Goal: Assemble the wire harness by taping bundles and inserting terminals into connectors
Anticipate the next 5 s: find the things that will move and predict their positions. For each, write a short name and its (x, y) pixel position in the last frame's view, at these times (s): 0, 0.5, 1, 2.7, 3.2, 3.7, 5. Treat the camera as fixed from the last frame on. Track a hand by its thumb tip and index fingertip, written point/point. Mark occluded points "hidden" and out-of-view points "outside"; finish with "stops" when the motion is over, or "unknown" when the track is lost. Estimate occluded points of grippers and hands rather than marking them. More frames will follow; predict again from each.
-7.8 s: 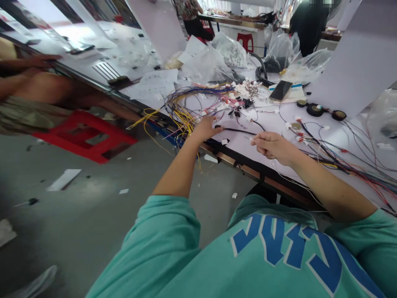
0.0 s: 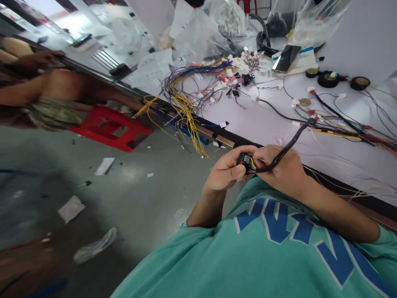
wire harness with black connector: (310, 123) (310, 113) (320, 125) hidden hidden hidden (384, 146)
bunch of thin white wires: (344, 186) (323, 180) (311, 172) (320, 138) (330, 156) hidden (380, 195)
left hand: (247, 170)/(258, 153) (212, 82)/(216, 79) (228, 19)/(242, 14) unknown
right hand: (256, 161)/(255, 168) (278, 113)/(283, 90) (252, 88)/(252, 97) (321, 153)/(320, 150) (337, 173)/(317, 170) (380, 150)/(373, 150) outside

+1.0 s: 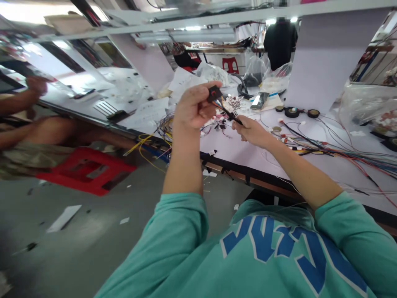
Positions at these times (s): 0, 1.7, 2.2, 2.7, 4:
wire harness with black connector: (285, 144) hidden hidden hidden (329, 154)
bunch of thin white wires: (288, 184) (293, 154) (299, 167) hidden (338, 192)
right hand: (231, 124)/(232, 130) (297, 166)/(296, 164) (306, 180)/(294, 181) (334, 157)/(330, 158) (391, 116)/(367, 121)

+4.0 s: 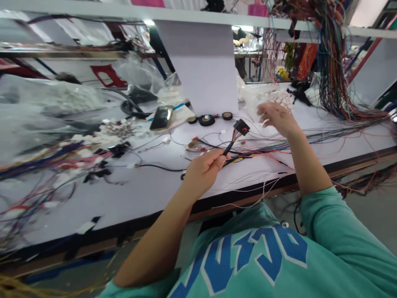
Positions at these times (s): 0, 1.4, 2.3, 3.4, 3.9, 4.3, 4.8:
wire harness with black connector: (236, 154) (243, 154) (249, 152) (250, 154) (249, 153) (248, 150) (245, 152)
bunch of thin white wires: (254, 184) (249, 190) stops
black tape roll: hidden (257, 156) (238, 136) (256, 169) (248, 141) (231, 139) (249, 165)
left hand: (223, 157)/(229, 159) (244, 157)/(244, 152) (245, 153)/(241, 170) (249, 160)/(248, 156) (248, 154)/(241, 152) (246, 148)/(239, 141) (247, 155)/(240, 154)
right hand: (265, 106)/(258, 113) (248, 160)/(251, 160) (244, 150)/(243, 151) (258, 158)/(257, 151) (251, 150)/(255, 147) (248, 147)/(253, 145) (246, 148)/(253, 145)

